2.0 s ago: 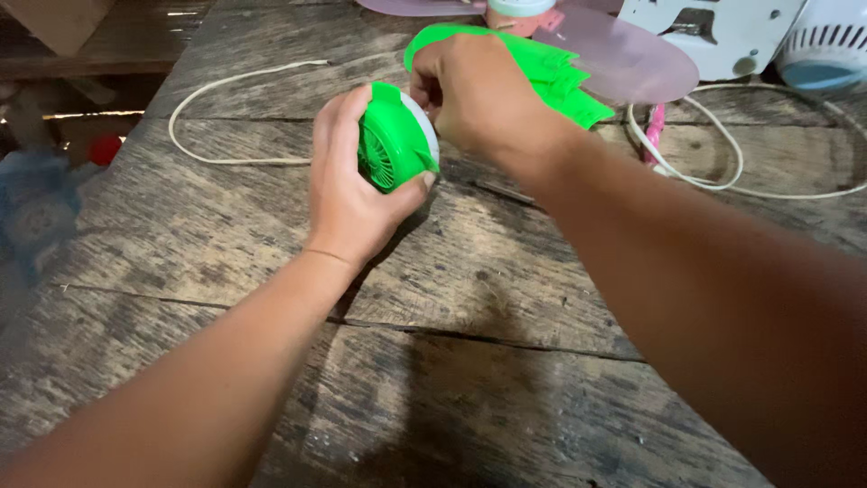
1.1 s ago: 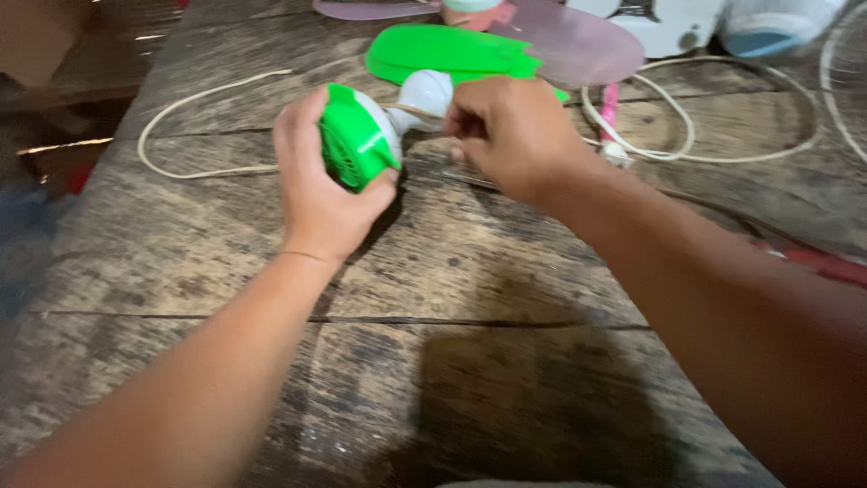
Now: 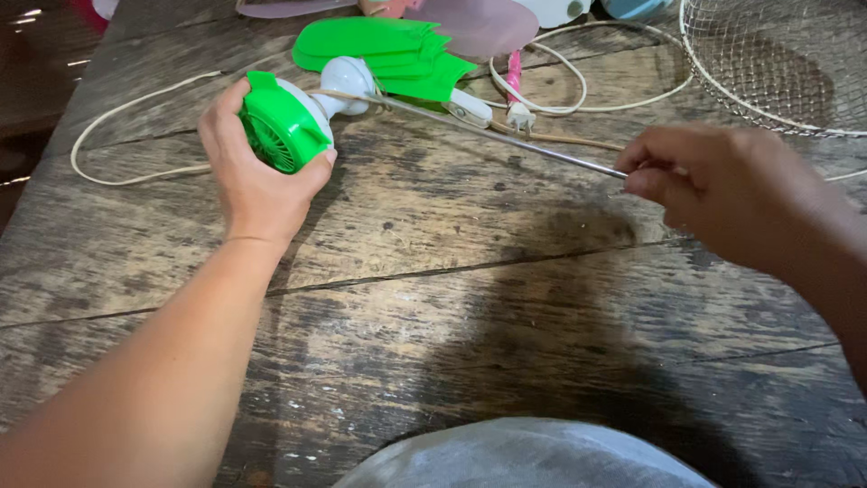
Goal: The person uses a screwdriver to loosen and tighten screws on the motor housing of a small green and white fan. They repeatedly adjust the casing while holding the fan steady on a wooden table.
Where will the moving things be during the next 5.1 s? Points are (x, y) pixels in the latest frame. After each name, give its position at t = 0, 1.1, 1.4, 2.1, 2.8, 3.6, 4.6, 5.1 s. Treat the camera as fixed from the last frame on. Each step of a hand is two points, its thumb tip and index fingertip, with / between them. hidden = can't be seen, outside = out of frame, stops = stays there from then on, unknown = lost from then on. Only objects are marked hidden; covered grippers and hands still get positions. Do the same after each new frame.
long screwdriver with red handle: (596, 167) (594, 146) (555, 104) (545, 96) (544, 98) (548, 107) (548, 125) (540, 124)
right hand: (643, 188)/(645, 186) (650, 153)/(645, 135) (630, 117)/(623, 97) (611, 102)/(607, 83) (610, 104)/(604, 90) (622, 112)/(638, 117) (623, 152)/(625, 124) (622, 132)/(602, 123)

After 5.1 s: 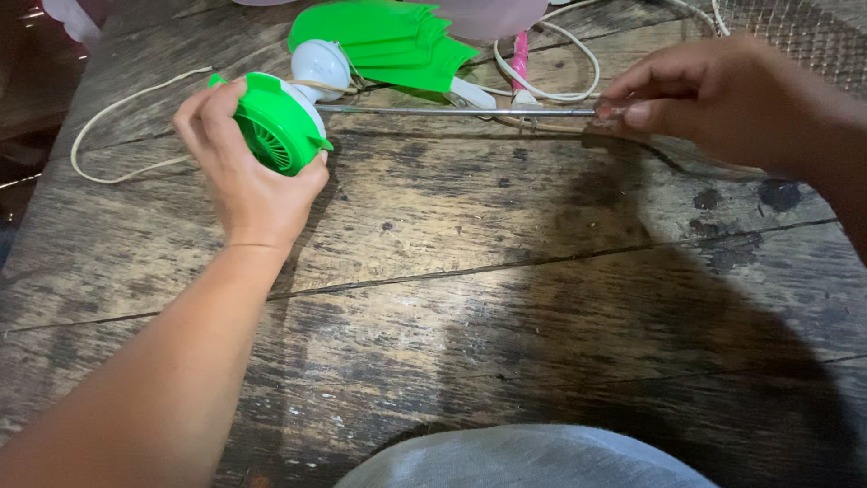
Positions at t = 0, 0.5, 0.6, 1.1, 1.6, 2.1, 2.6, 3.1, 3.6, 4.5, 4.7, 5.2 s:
green and white fan motor housing: (282, 122) (274, 120) (272, 119) (262, 112) (261, 114) (267, 112) (268, 112) (266, 114) (264, 112) (265, 117) (266, 113) (272, 120)
long screwdriver with red handle: (545, 113) (535, 91) (536, 79) (514, 97) (501, 100) (505, 78) (503, 95) (498, 93) (498, 87) (511, 114) (510, 120) (514, 130)
left hand: (312, 161)/(240, 95) (307, 157)/(226, 90) (308, 154)/(220, 86) (294, 150)/(213, 78) (282, 105)/(206, 74) (294, 118)/(231, 71) (285, 112)/(232, 70) (282, 112)/(235, 67) (276, 113)/(231, 71) (281, 122)/(250, 72) (280, 121)/(249, 73) (287, 134)/(261, 78)
right hand: (635, 121)/(614, 110) (609, 103)/(606, 70) (610, 93)/(604, 52) (583, 106)/(570, 78) (581, 111)/(566, 83) (582, 89)/(581, 68) (581, 112)/(584, 81) (561, 106)/(563, 68) (586, 94)/(584, 76) (595, 109)/(582, 87) (577, 167)/(586, 117) (583, 112)/(599, 121)

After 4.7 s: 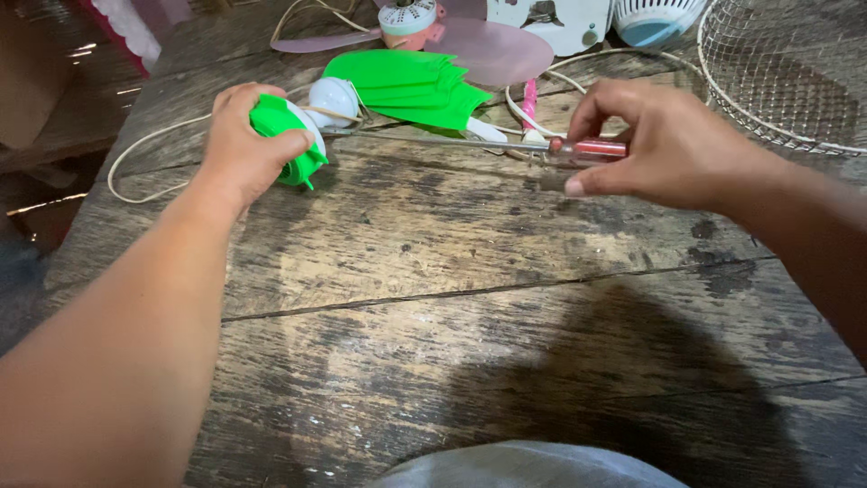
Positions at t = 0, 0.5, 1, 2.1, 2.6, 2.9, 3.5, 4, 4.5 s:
long screwdriver with red handle: (509, 145) (513, 154) (514, 162) (518, 171) (514, 172) (513, 162) (507, 182) (500, 200) (503, 190)
left hand: (305, 142)/(281, 101) (310, 154)/(291, 105) stops
right hand: (568, 187)/(576, 144) (573, 139)/(587, 148) (591, 162)/(595, 147) (588, 205)/(579, 181) (578, 172)/(577, 178) (586, 178)/(594, 158) (599, 217)/(588, 205) (554, 200)/(554, 215) (573, 231)/(578, 207)

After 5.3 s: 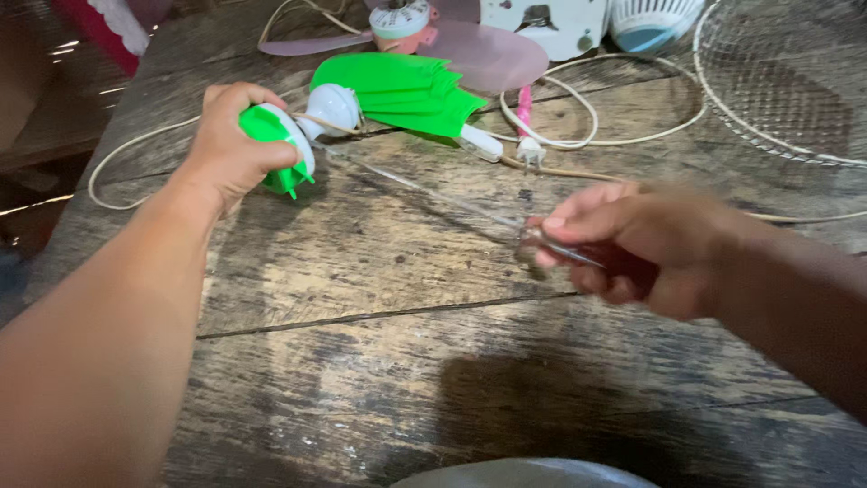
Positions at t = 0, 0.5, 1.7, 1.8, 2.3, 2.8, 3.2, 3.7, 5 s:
green and white fan motor housing: (280, 144) (284, 140) (269, 136) (269, 134) (271, 136) (277, 139) (275, 140) (293, 150) (313, 163)
long screwdriver with red handle: (488, 214) (496, 180) (473, 207) (475, 200) (484, 210) (495, 190) (481, 219) (628, 126) (584, 155)
left hand: (294, 156)/(281, 111) (298, 152)/(281, 107) (287, 149)/(267, 104) (284, 147)/(262, 101) (285, 153)/(267, 106) (289, 161)/(271, 109) (292, 159)/(266, 109) (327, 187)/(240, 96) (259, 128)/(270, 109)
right hand: (553, 222)/(549, 234) (553, 198)/(570, 192) (551, 207)/(531, 235) (549, 226)/(528, 215) (552, 204)/(547, 229) (558, 223)/(562, 205) (547, 225)/(539, 250) (680, 149)/(666, 151) (621, 203)/(631, 169)

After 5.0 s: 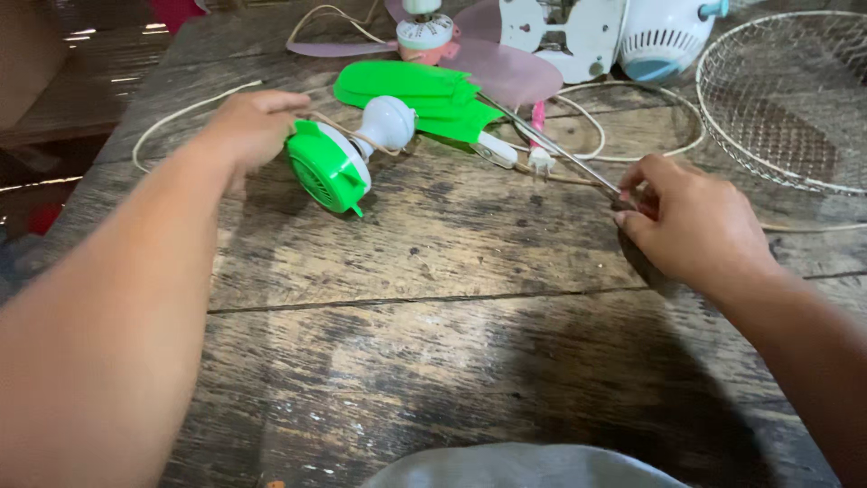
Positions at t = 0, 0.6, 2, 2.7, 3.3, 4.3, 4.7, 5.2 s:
green and white fan motor housing: (335, 163) (335, 170) (362, 170) (355, 184) (350, 192) (367, 187) (364, 177) (354, 163)
long screwdriver with red handle: (593, 175) (600, 174) (600, 174) (600, 174) (600, 174) (600, 174) (592, 169) (617, 162)
left hand: (289, 124)/(300, 108) (403, 84)/(414, 58) (404, 140)/(413, 91) (402, 150)/(414, 132) (420, 137)/(426, 133) (348, 124)/(345, 114) (333, 107)/(327, 122) (367, 158)/(337, 128)
right hand: (624, 220)/(635, 191) (421, 189)/(404, 126) (460, 150)/(443, 85) (432, 188)/(442, 129) (420, 192)/(443, 137) (480, 172)/(475, 138) (590, 207)/(599, 167) (635, 192)/(634, 181)

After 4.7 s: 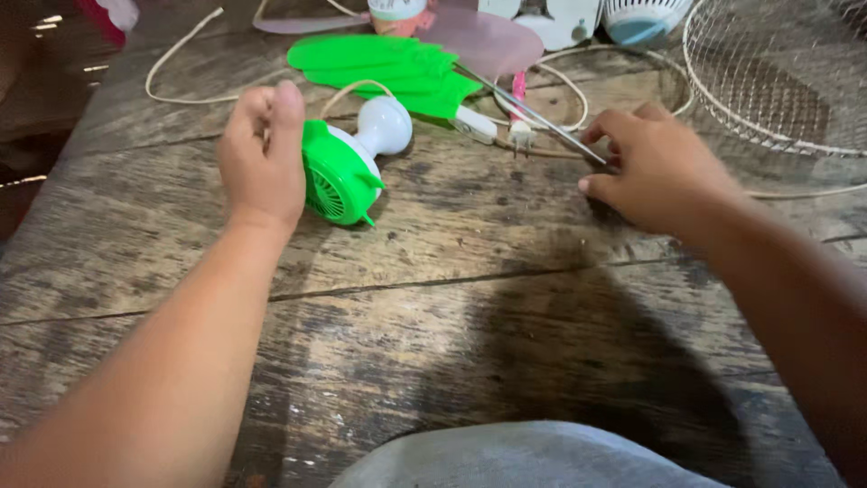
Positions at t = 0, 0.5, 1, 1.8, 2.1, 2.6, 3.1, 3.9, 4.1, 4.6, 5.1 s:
green and white fan motor housing: (341, 168) (329, 154) (320, 131) (306, 124) (306, 121) (308, 128) (312, 120) (304, 113) (300, 111) (304, 116) (297, 111)
long screwdriver with red handle: (583, 148) (609, 138) (550, 188) (528, 196) (526, 195) (534, 202) (537, 193) (521, 182) (522, 178) (526, 145) (538, 131)
left hand: (300, 94)/(297, 110) (343, 146)/(308, 117) (306, 96)/(284, 60) (297, 82)/(270, 63) (297, 81)/(273, 66) (295, 88)/(278, 75) (303, 86)/(277, 68) (295, 92)/(264, 73) (292, 85)/(256, 70) (300, 97)/(266, 79) (330, 109)/(221, 67)
right hand: (582, 187)/(591, 144) (629, 169)/(629, 157) (610, 232)/(604, 203) (576, 245)/(564, 210) (566, 250)/(563, 212) (568, 211)/(539, 228) (573, 228)/(575, 212) (567, 210)/(563, 204) (564, 219)/(559, 198) (573, 159)/(576, 152) (594, 156)/(595, 133)

